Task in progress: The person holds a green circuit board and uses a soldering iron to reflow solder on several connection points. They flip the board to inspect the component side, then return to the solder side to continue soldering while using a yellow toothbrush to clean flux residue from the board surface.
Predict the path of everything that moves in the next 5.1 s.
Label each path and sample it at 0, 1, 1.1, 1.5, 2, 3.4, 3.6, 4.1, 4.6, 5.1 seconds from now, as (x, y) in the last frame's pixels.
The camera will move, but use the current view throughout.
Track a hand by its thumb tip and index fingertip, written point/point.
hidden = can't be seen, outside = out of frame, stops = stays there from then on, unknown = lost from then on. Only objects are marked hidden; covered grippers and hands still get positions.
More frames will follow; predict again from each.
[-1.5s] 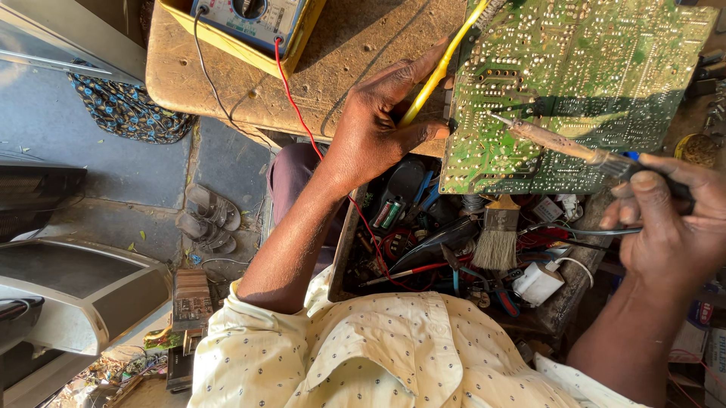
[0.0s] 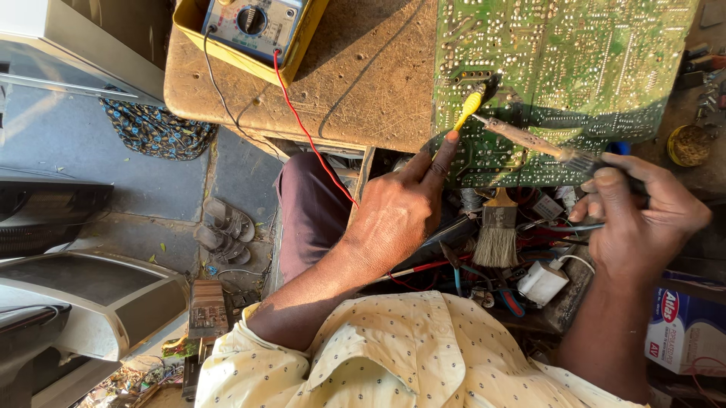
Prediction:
soldering iron: (574, 159) (624, 158) (613, 156) (622, 145) (622, 141) (590, 132) (609, 152) (681, 132) (600, 153) (596, 157)
yellow toothbrush: (453, 134) (431, 71) (422, 60) (437, 69) (439, 71) (455, 129) (460, 167) (473, 200) (428, 58) (436, 68)
left hand: (426, 199)/(447, 131) (438, 133)/(429, 84) (444, 113)/(425, 33) (443, 131)/(435, 43) (448, 134)/(443, 40) (433, 187)/(449, 122) (437, 204)/(455, 155) (452, 207)/(480, 170) (442, 118)/(428, 34) (445, 135)/(435, 47)
right hand: (618, 180)/(619, 173) (679, 184)/(673, 182) (675, 178)/(670, 178) (691, 152)/(689, 158) (691, 144)/(686, 142) (638, 136)/(640, 135) (680, 175)/(677, 175) outside/(722, 229) (665, 170)/(663, 173) (662, 174)/(657, 179)

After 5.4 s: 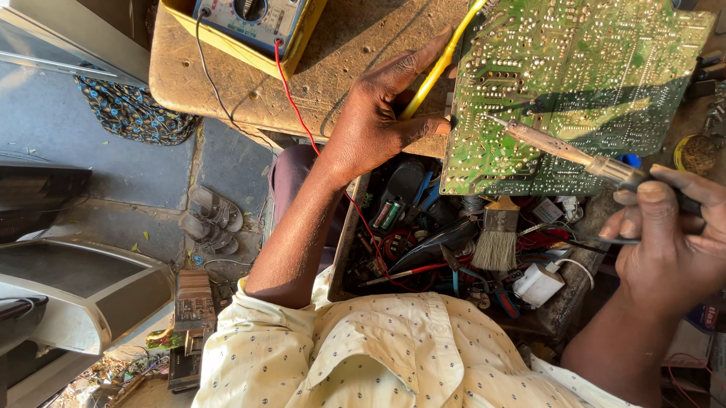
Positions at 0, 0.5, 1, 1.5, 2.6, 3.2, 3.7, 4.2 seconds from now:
green circuit board: (572, 91) (573, 91) (573, 91) (573, 92) (570, 82) (569, 70) (566, 61) (572, 85)
soldering iron: (594, 164) (587, 183) (584, 186) (593, 169) (587, 142) (581, 113) (572, 96) (579, 124)
yellow toothbrush: (442, 62) (448, 66) (451, 66) (450, 65) (447, 51) (442, 13) (432, 2) (423, 17)
left hand: (447, 133)/(445, 37) (447, 130)/(453, 35) (447, 129)/(452, 46) (446, 130)/(456, 41) (443, 113)/(454, 27) (444, 73)/outside (436, 64)/outside (420, 60)/(415, 3)
right hand: (654, 183)/(660, 179) (625, 209)/(639, 203) (622, 208)/(632, 204) (635, 193)/(651, 184) (624, 153)/(641, 142) (615, 124)/(624, 116) (608, 109)/(608, 101) (612, 135)/(621, 123)

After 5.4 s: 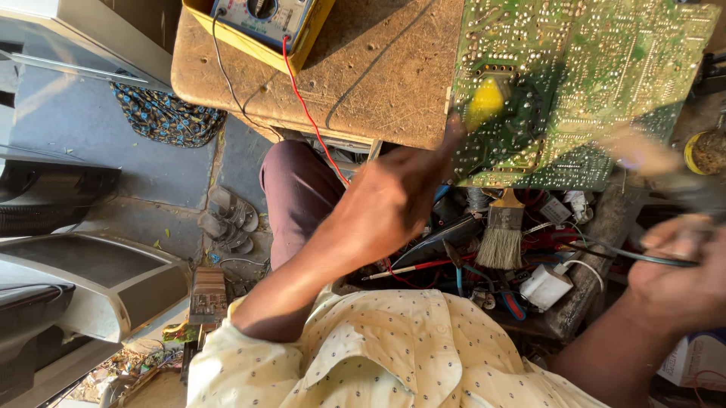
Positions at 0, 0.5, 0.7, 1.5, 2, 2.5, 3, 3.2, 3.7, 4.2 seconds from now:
soldering iron: (669, 172) (652, 167) (617, 164) (609, 182) (611, 179) (596, 191) (582, 186) (580, 186) (572, 184) (565, 183)
yellow toothbrush: (456, 136) (466, 149) (431, 53) (454, 64) (459, 63) (459, 63) (458, 61) (456, 61) (449, 62) (459, 128)
left hand: (428, 191)/(448, 132) (449, 182)/(468, 144) (459, 109)/(444, 20) (459, 121)/(463, 36) (464, 127)/(470, 35) (462, 125)/(469, 39) (460, 122)/(468, 33) (458, 119)/(464, 36) (449, 106)/(448, 39) (428, 182)/(452, 120)
right hand: outside/(695, 243) (712, 216)/(701, 215) (683, 191)/(682, 187) (655, 207)/(670, 203) (650, 209)/(670, 203) (626, 218)/(647, 207) (608, 214)/(628, 212) (604, 213)/(623, 209) (596, 208)/(610, 205) (589, 205)/(601, 203)

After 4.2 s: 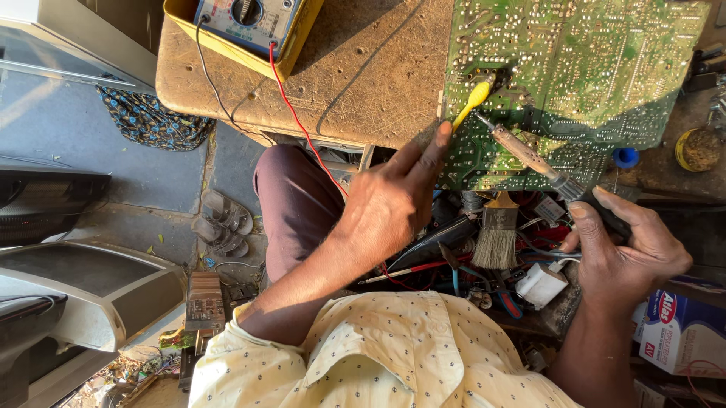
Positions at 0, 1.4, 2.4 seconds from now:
soldering iron: (557, 179) (602, 183) (605, 185)
yellow toothbrush: (450, 128) (430, 57) (445, 66)
left hand: (421, 182)/(443, 120) (452, 109)/(444, 20) (458, 131)/(451, 37)
right hand: (581, 200)/(593, 198) (655, 208)/(648, 209) (655, 212)/(654, 210)

